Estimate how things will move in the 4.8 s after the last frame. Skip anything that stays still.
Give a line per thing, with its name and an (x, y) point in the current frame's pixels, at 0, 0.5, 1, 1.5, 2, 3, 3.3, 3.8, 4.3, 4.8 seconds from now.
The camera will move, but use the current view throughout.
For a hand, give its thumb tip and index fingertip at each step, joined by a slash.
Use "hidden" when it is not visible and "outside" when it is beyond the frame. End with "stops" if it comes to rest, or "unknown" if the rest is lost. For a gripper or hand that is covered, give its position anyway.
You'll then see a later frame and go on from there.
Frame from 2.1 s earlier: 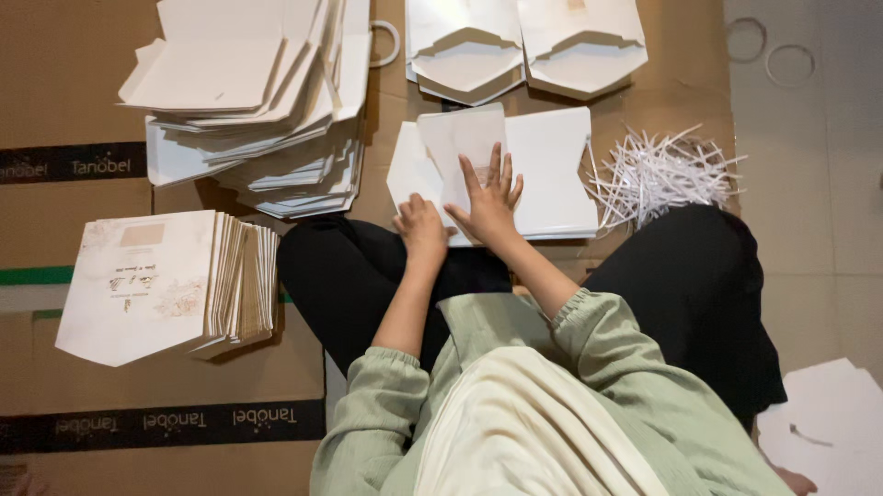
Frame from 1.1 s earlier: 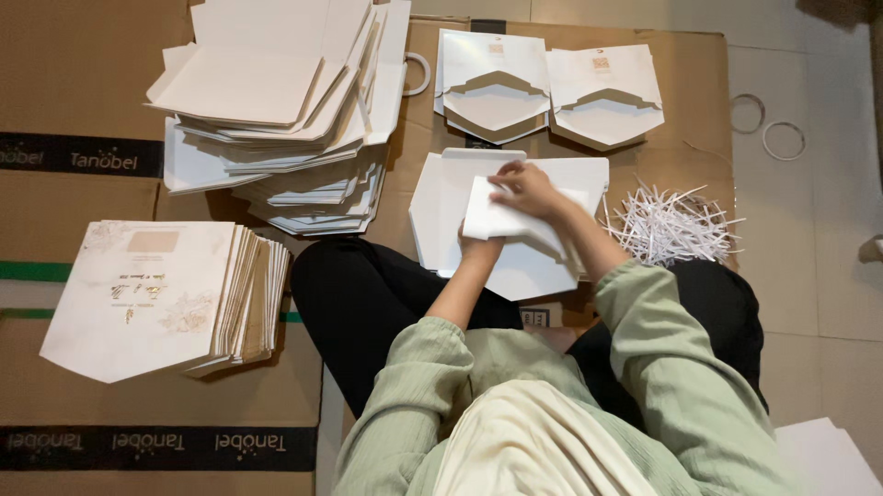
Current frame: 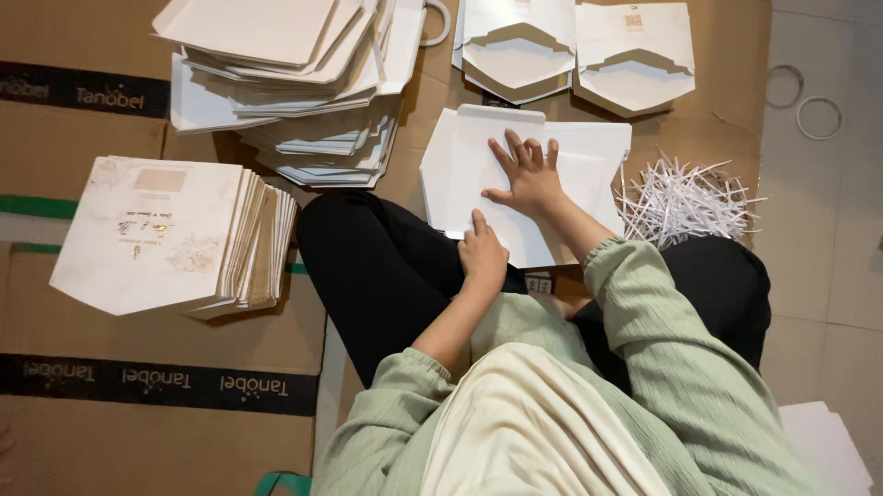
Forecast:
white card envelope: (541, 201) (544, 192) (689, 23) (635, 53) (640, 73) stops
white card envelope: (455, 165) (455, 165) (455, 165) (455, 165) (486, 153) (617, 218) (621, 211) (648, 209) (655, 200) (602, 180)
left hand: (497, 244)/(483, 227) (464, 217)/(467, 198) (451, 198)/(458, 185) (502, 235)/(509, 208) (508, 252)/(519, 219) (513, 257)/(529, 225) (505, 255)/(518, 231) (519, 245)/(533, 241) (507, 244)/(527, 247) (480, 220)/(477, 211)
right hand: (484, 196)/(492, 143) (532, 255)/(514, 231) (665, 106)/(655, 70) (594, 115)/(586, 106) (544, 133)/(546, 133) (548, 245)/(547, 246) (549, 243)/(538, 225) (649, 211)/(657, 198) (576, 202)/(575, 214) (544, 246)/(530, 189)

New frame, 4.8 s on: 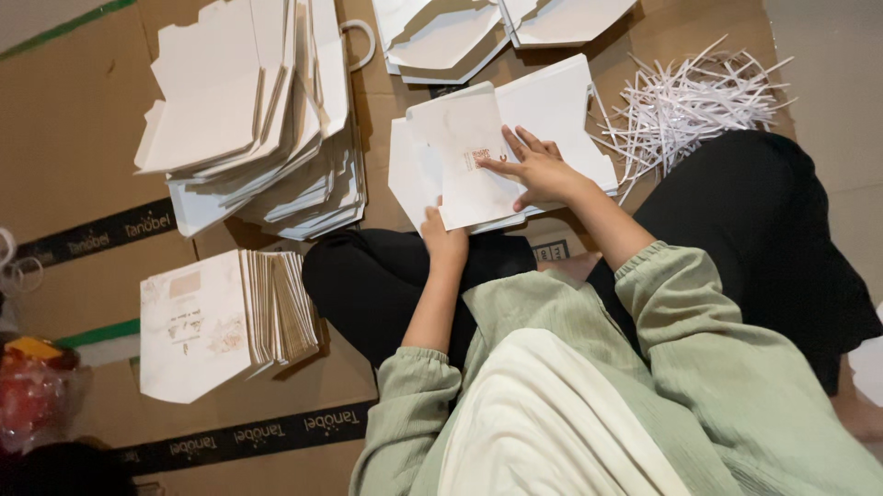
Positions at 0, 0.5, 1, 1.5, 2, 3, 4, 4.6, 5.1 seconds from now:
white card envelope: (462, 157) (466, 159) (463, 161) (472, 167) (492, 160) (510, 167) (522, 159) (434, 7) (443, 6)
white card envelope: (552, 117) (552, 117) (552, 117) (552, 117) (552, 117) (552, 117) (552, 117) (552, 117) (482, 155)
left hand: (454, 209)/(450, 200) (472, 237)/(439, 210) (461, 220)/(437, 209) (473, 203)/(466, 210) (468, 180)/(435, 152) (481, 229)/(457, 214) (439, 205)/(446, 188) (476, 209)/(483, 204) (488, 235)/(480, 197)
right hand: (517, 214)/(481, 163) (512, 215)/(485, 156) (486, 223)/(480, 156) (467, 157)/(445, 130) (446, 108)/(428, 95) (438, 182)/(420, 136) (527, 230)/(500, 205) (422, 85)/(417, 70) (498, 100)/(499, 98)

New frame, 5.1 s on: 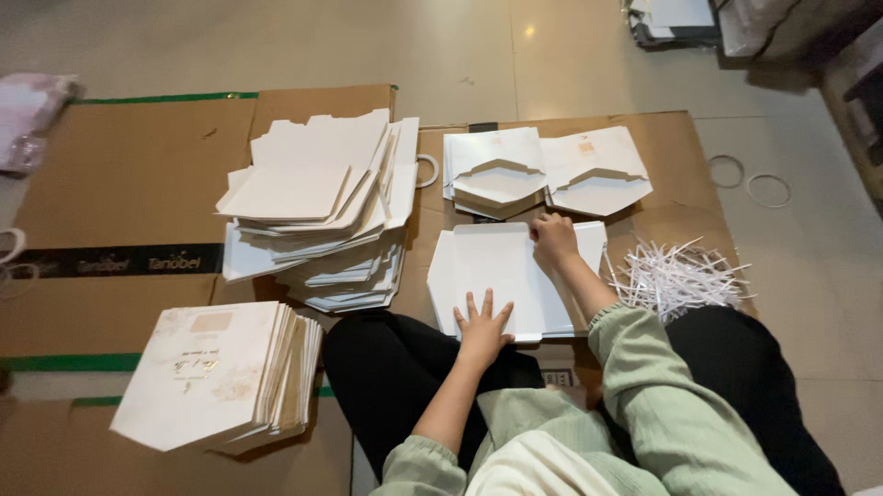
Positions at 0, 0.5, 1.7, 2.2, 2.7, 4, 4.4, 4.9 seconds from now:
white card envelope: (508, 276) (523, 292) (562, 278) (551, 273) (563, 272) (522, 268) (524, 265) (506, 278)
left hand: (512, 339)/(510, 306) (515, 341)/(514, 307) (521, 345)/(520, 311) (509, 330)/(510, 316) (525, 331)/(538, 327) (485, 324)/(470, 309) (514, 331)/(508, 327) (492, 291)/(468, 260)
right hand: (532, 236)/(534, 235) (548, 236)/(542, 229) (555, 323)/(550, 325) (659, 276)/(662, 260) (583, 285)/(594, 288) (515, 326)/(513, 278) (507, 287)/(501, 244) (523, 245)/(496, 228)

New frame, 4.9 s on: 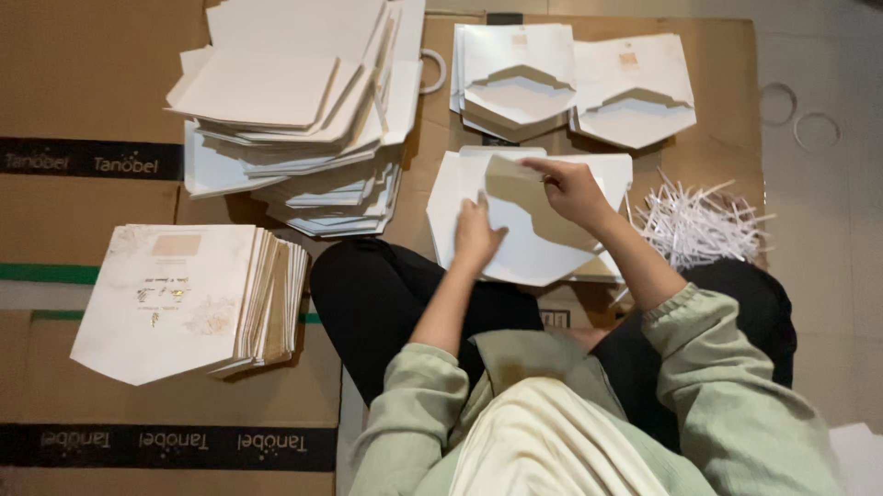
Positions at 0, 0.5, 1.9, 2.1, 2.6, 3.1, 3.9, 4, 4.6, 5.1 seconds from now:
white card envelope: (533, 227) (544, 216) (545, 234) (556, 232) (559, 234) (686, 44) (633, 83) stops
white card envelope: (453, 200) (453, 200) (453, 200) (453, 200) (453, 200) (453, 200) (518, 216) stops
left hand: (504, 230)/(479, 192) (515, 211)/(485, 181) (518, 286)/(498, 261) (515, 283)/(503, 264) (479, 250)/(483, 237) (491, 243)/(495, 235) (531, 288)/(534, 248) stops
right hand: (550, 184)/(522, 160) (531, 163)/(527, 155) (499, 228)/(487, 190) (495, 244)/(497, 202) (561, 304)/(537, 277) (764, 94)/(751, 84) (552, 170)/(556, 160) (555, 168)/(560, 168) (561, 173)/(558, 174) (555, 166)/(553, 163)

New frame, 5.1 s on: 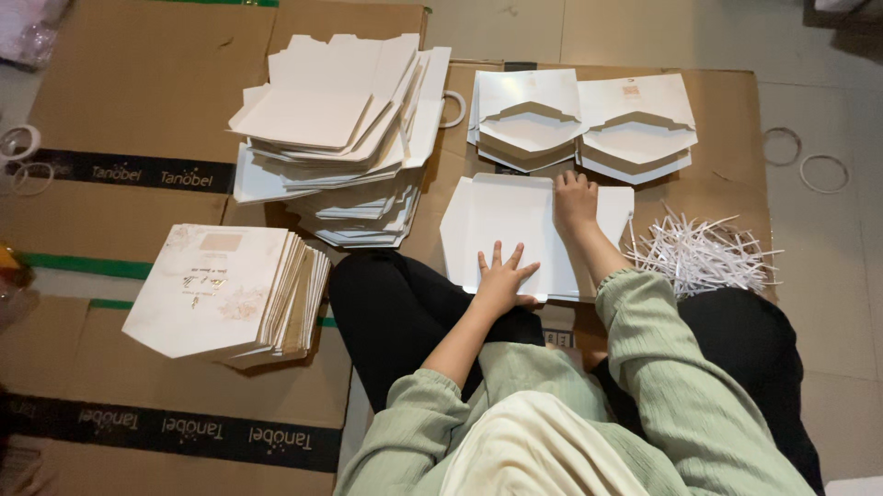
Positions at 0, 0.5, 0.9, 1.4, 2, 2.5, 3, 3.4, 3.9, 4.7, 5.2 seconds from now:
white card envelope: (527, 237) (528, 239) (536, 243) (536, 241) (536, 240) (535, 240) (535, 236) (525, 237) (517, 237) (512, 236) (507, 238)
left hand: (533, 304)/(538, 266) (533, 304)/(538, 266) (533, 307)/(538, 269) (529, 303)/(533, 281) (523, 290)/(535, 287) (519, 293)/(536, 296) (518, 295)/(538, 294) (518, 294)/(538, 295) (490, 280)/(485, 250) (482, 272)/(472, 264) (486, 282)/(470, 256)
right hand: (562, 191)/(560, 189) (599, 217)/(596, 204) (564, 295)/(566, 297) (561, 296)/(561, 287) (703, 234)/(736, 222) (610, 263)/(618, 257) (590, 271)/(615, 252) (581, 265)/(575, 230) (542, 303)/(528, 240) (524, 291)/(520, 242) (494, 291)/(515, 238)

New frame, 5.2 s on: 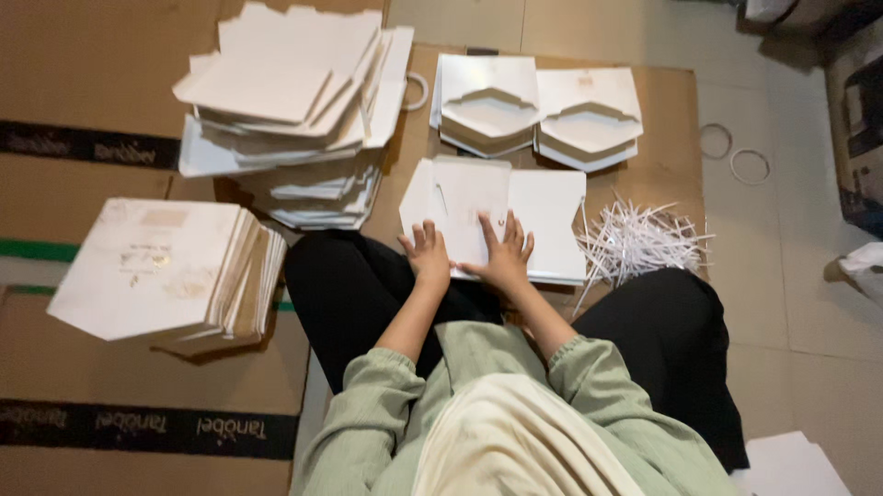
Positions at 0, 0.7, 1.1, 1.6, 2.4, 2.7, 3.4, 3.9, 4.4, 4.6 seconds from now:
white card envelope: (472, 218) (502, 231) (502, 226) (507, 237) (507, 240) (509, 243) (537, 181) (494, 100) stops
left hand: (451, 262)/(436, 236) (461, 229)/(438, 194) (480, 230)/(460, 194) (488, 239)/(478, 240) (479, 286)/(455, 266) (471, 280)/(457, 264) (403, 225)/(406, 219) (436, 227)/(433, 221) (488, 283)/(495, 256) (491, 290)/(504, 256)
right hand: (459, 269)/(480, 216) (502, 204)/(477, 186) (497, 166)/(492, 156) (476, 207)/(468, 190) (458, 227)/(463, 187) (456, 235)/(465, 191) (552, 223)/(535, 205) (485, 163)/(474, 126) (525, 184)/(528, 181) (529, 185)/(528, 185)

